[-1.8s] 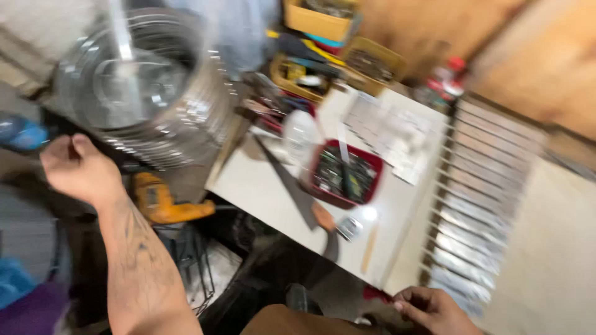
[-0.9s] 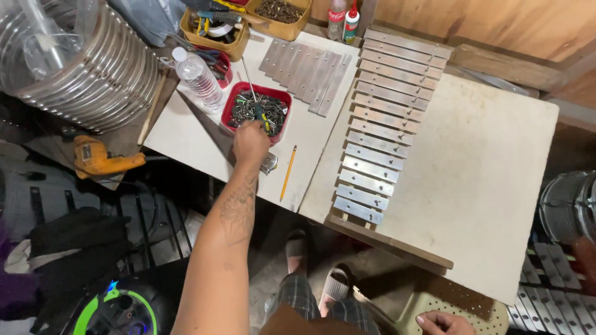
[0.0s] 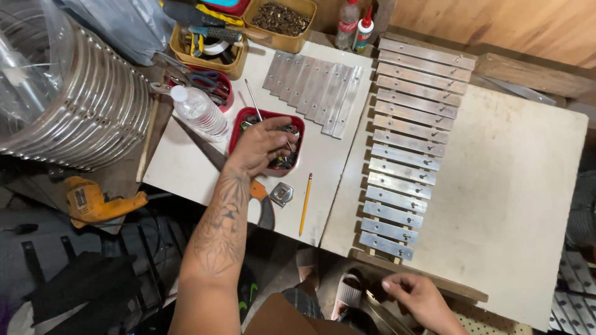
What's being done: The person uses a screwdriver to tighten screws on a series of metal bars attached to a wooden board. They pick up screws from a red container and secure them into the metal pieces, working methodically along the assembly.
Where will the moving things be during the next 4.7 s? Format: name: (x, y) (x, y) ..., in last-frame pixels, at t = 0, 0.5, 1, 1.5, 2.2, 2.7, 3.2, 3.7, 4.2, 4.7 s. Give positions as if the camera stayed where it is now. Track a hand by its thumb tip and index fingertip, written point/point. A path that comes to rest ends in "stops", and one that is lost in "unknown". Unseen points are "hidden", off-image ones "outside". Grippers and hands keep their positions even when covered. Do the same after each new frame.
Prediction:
screwdriver with dark green and yellow handle: (259, 115) (259, 115) (259, 115) (264, 122) (423, 320) outside outside outside outside outside
long silver screw: (290, 147) (299, 177) (328, 196) (371, 199) (452, 237) (458, 268) (437, 273) (379, 274) (367, 262) (366, 261)
left hand: (287, 139)/(290, 124) (300, 169)/(303, 135) (331, 187)/(327, 170) (277, 138)/(257, 130) outside/(392, 308) outside outside outside outside/(371, 331) outside/(370, 330)
right hand: (385, 284)/(382, 287) (336, 225)/(331, 222) (326, 200)/(330, 193) (371, 207)/(364, 199) (450, 244)/(441, 244) (458, 275)/(447, 274) (439, 282)/(428, 277) (379, 279)/(375, 278) (367, 264)/(364, 264) (367, 263)/(363, 265)

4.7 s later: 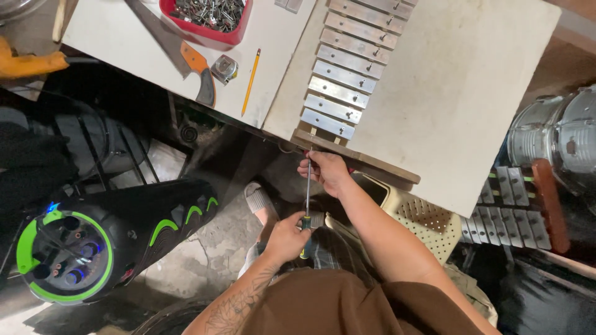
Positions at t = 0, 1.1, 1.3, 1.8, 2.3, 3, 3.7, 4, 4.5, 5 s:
screwdriver with dark green and yellow handle: (307, 207) (307, 206) (306, 207) (305, 206) (304, 206) (283, 170) (299, 115) (302, 115) (304, 110) (304, 109)
long silver screw: (310, 151) (311, 150) (310, 151) (311, 149) (312, 150) (317, 153) (323, 157) stops
left hand: (309, 230)/(306, 215) (307, 231)/(306, 215) (307, 232)/(306, 215) (307, 230)/(305, 214) (307, 230)/(304, 214) (293, 185)/(291, 182) (304, 143)/(305, 130) (304, 140)/(307, 130) (305, 137)/(306, 129) (306, 135)/(302, 131)
right hand: (310, 152)/(308, 155) (312, 152)/(309, 155) (311, 154)/(308, 156) (311, 152)/(308, 154) (312, 153)/(309, 155) (330, 167)/(332, 167) (323, 159)/(326, 160) stops

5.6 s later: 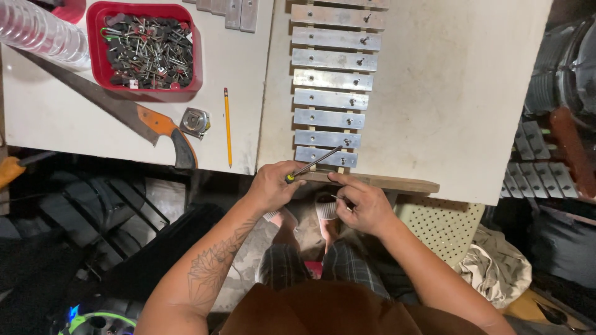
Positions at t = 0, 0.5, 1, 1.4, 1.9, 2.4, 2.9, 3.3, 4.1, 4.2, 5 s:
screwdriver with dark green and yellow handle: (299, 172) (299, 172) (298, 171) (297, 172) (297, 173) (292, 171) (274, 146) (273, 148) (255, 191) (258, 206) (270, 123)
long silver screw: (335, 197) (335, 196) (334, 196) (335, 197) (336, 197) (342, 200) (342, 199) (343, 200) (342, 202) (340, 206) (333, 215)
left hand: (307, 181)/(303, 176) (307, 181)/(304, 176) (305, 182)/(301, 176) (305, 182)/(302, 175) (305, 182)/(303, 177) (305, 182)/(296, 178) (299, 160)/(284, 162) (298, 158)/(284, 161) (269, 200)/(269, 193) (273, 214)/(272, 208) (288, 146)/(282, 140)
right hand: (335, 200)/(341, 201) (335, 199)/(340, 200) (335, 199)/(340, 200) (336, 199)/(340, 200) (337, 199)/(341, 201) (337, 202)/(343, 202) (340, 200)/(344, 201) (339, 199)/(344, 201) (340, 204)/(340, 204) (337, 209)/(338, 207) (339, 220)/(334, 214)

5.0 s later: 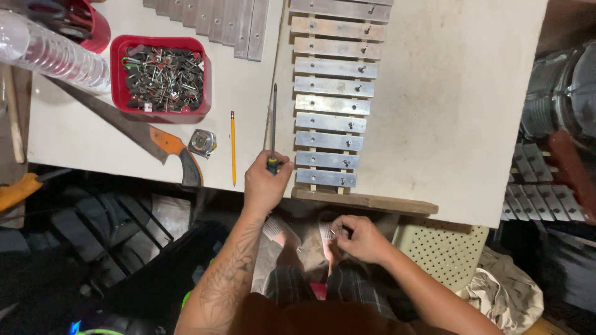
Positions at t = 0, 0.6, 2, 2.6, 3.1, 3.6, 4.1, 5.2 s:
screwdriver with dark green and yellow handle: (273, 144) (279, 135) (316, 264) (317, 262) (323, 263) (325, 260) (334, 260) (331, 254)
long silver screw: (333, 234) (332, 231) (315, 197) stops
left hand: (290, 166)/(284, 160) (296, 162)/(287, 154) (329, 285)/(320, 268) (330, 285)/(321, 268) (332, 286)/(323, 268) (335, 280)/(328, 263) (342, 277)/(342, 261) (350, 275)/(330, 258)
right hand: (340, 239)/(334, 233) (337, 237)/(333, 231) (317, 201)/(316, 200) (318, 199)/(316, 197) (316, 199)/(316, 197) (318, 199)/(316, 199) (319, 200)/(316, 201) (319, 221)/(322, 216)

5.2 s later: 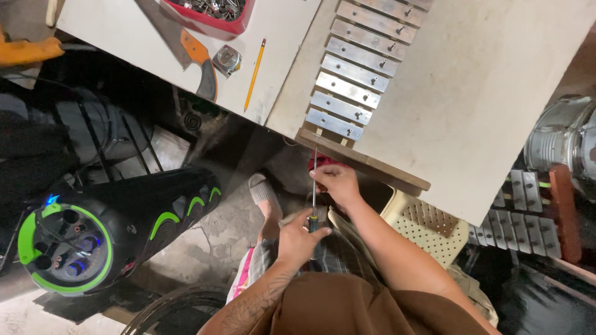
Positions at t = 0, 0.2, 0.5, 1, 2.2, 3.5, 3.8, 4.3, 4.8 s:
left hand: (327, 229)/(312, 211) (328, 228)/(312, 212) (329, 224)/(313, 212) (319, 244)/(311, 227) (315, 248)/(307, 235) (319, 245)/(300, 234) (319, 247)/(310, 228) (320, 253)/(310, 235) (318, 246)/(304, 228)
right hand: (312, 172)/(315, 170) (310, 171)/(315, 168) (312, 170)/(315, 168) (313, 168)/(312, 165) (315, 159)/(310, 158) (313, 161)/(310, 159) (310, 164)/(311, 163) (313, 161)/(310, 161) (315, 157)/(309, 161)

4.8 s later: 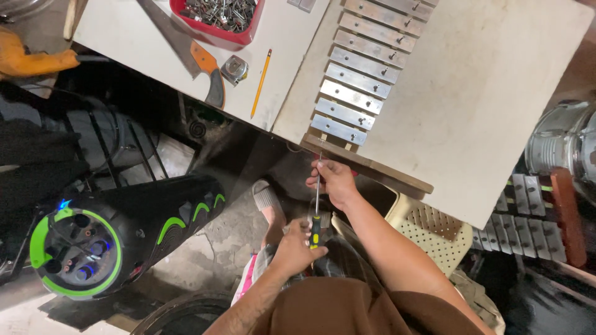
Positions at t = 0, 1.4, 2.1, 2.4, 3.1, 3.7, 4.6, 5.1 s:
screwdriver with dark green and yellow handle: (317, 211) (311, 219) (322, 211) (308, 192) (384, 160) (435, 138) (430, 134) (430, 134)
silver screw: hidden hidden hidden hidden hidden hidden outside (289, 110)
left hand: (323, 250)/(308, 232) (305, 246)/(301, 238) (292, 169)/(296, 163) (278, 132)/(279, 128) (210, 15)/(221, 16) (216, 6)/(233, 5) outside (285, 113)/(289, 105)
right hand: (319, 162)/(313, 166) (316, 177)/(310, 180) (339, 175)/(326, 183) (334, 156)/(317, 167) (456, 101)/(452, 117) (448, 120)/(446, 116) (324, 145)/(337, 149) (321, 136)/(332, 144)

